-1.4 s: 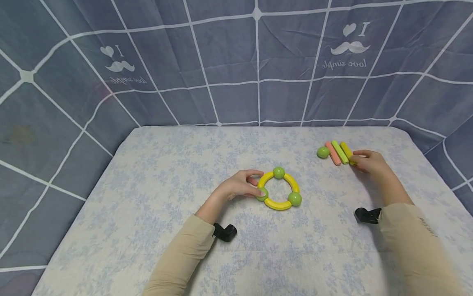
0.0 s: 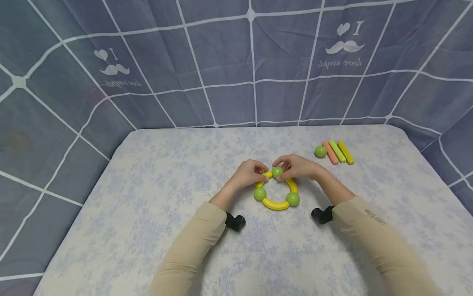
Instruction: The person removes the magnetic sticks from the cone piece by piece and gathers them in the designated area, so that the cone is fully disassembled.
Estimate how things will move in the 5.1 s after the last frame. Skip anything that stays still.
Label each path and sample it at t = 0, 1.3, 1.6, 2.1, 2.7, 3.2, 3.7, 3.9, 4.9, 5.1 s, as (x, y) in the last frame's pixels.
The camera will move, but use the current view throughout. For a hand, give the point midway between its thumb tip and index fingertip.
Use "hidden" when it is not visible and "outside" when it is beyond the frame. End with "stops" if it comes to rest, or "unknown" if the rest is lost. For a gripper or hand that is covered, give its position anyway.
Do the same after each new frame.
green magnetic ball: (277, 173) (278, 172) (278, 173) (288, 173) (299, 177) (300, 183) stops
green magnetic ball: (293, 200) (293, 200) (293, 200) (291, 201) (280, 198) (276, 199) (276, 200) (276, 200) hidden hidden
green magnetic ball: (260, 194) (260, 194) (260, 194) (258, 194) (248, 197) (244, 199) stops
curved yellow magnetic stick: (292, 184) (292, 184) (292, 184) (298, 187) (298, 194) (294, 199) stops
curved yellow magnetic stick: (276, 206) (276, 206) (275, 206) (273, 207) (264, 207) stops
curved yellow magnetic stick: (264, 178) (264, 177) (265, 178) (250, 182) (235, 190) (230, 197) (227, 197) stops
left hand: (266, 175) (269, 175) (270, 175) (254, 174) (235, 182) (225, 187) (224, 185) (235, 177) (292, 202) (292, 200)
right hand: (274, 173) (272, 176) (272, 176) (282, 175) (296, 178) (297, 184) stops

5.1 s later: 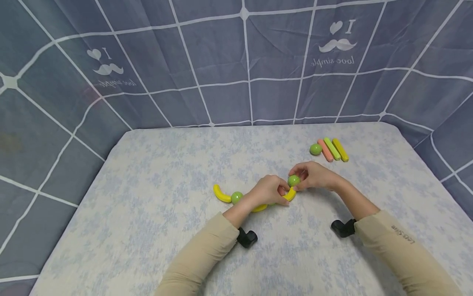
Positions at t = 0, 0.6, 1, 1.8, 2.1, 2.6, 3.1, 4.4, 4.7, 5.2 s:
green magnetic ball: (294, 181) (294, 179) (300, 172) (320, 161) stops
left hand: (288, 198) (288, 197) (289, 197) (289, 196) (289, 196) (289, 196) (285, 194) (271, 199) stops
right hand: (290, 183) (290, 183) (296, 174) (316, 159) (315, 160) (317, 158) (317, 156) (279, 202) stops

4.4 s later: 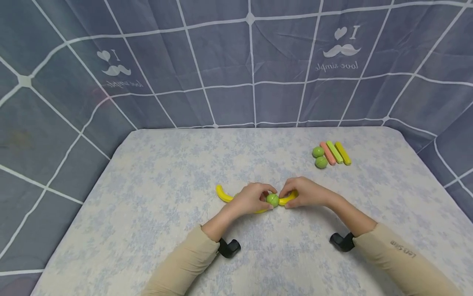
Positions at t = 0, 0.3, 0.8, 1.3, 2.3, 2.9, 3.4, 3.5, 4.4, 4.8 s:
curved yellow magnetic stick: (287, 198) (287, 198) (287, 200) (286, 200) (290, 198) (297, 174) (294, 164) (294, 163) (292, 154) (292, 154)
right hand: (280, 204) (279, 204) (279, 205) (279, 206) (284, 203) (288, 169) (288, 156) (288, 154) (288, 148) (288, 147)

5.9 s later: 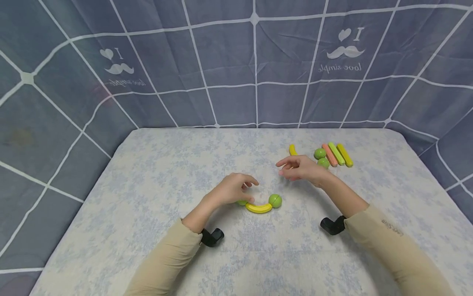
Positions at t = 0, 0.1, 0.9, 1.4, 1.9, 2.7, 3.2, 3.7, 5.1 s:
green magnetic ball: (275, 201) (275, 201) (274, 199) (275, 197) (294, 182) (334, 177) (329, 177) (328, 176) hidden
left hand: (254, 194) (255, 198) (251, 209) (253, 209) (252, 209) (254, 208) (254, 208) (255, 208) (245, 195)
right hand: (277, 170) (274, 176) (268, 203) (271, 199) (288, 183) (328, 176) (326, 176) (325, 176) (297, 174)

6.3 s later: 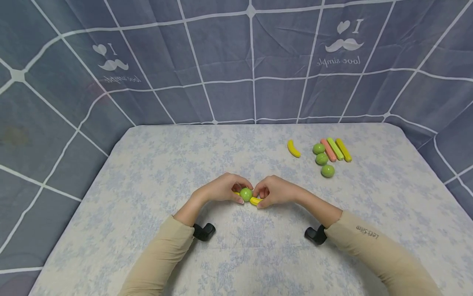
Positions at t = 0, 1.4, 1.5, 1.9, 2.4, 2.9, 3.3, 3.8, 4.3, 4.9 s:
curved yellow magnetic stick: (258, 201) (282, 176) (283, 172) (285, 162) (287, 158) stops
left hand: (246, 198) (247, 197) (247, 198) (247, 198) (247, 197) (247, 197) (247, 198) (248, 198) (246, 192) (232, 193)
right hand: (253, 204) (275, 172) (277, 169) (279, 157) (284, 154) (284, 154) (284, 154) (287, 153) (288, 153) (260, 174)

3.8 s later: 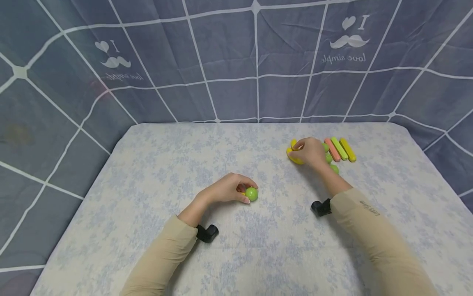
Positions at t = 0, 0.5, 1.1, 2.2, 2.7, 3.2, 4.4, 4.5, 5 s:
green magnetic ball: (251, 194) (253, 193) (253, 193) (253, 191) (257, 190) (260, 189) (265, 177) stops
curved yellow magnetic stick: hidden (243, 194) (235, 193) (238, 193) (240, 193) (242, 191) (246, 172) stops
left hand: (252, 196) (249, 190) (235, 192) (240, 199) (241, 199) (244, 196) (243, 166) stops
right hand: (291, 152) (293, 152) (264, 173) (247, 193) (251, 192) (254, 189) (260, 177) stops

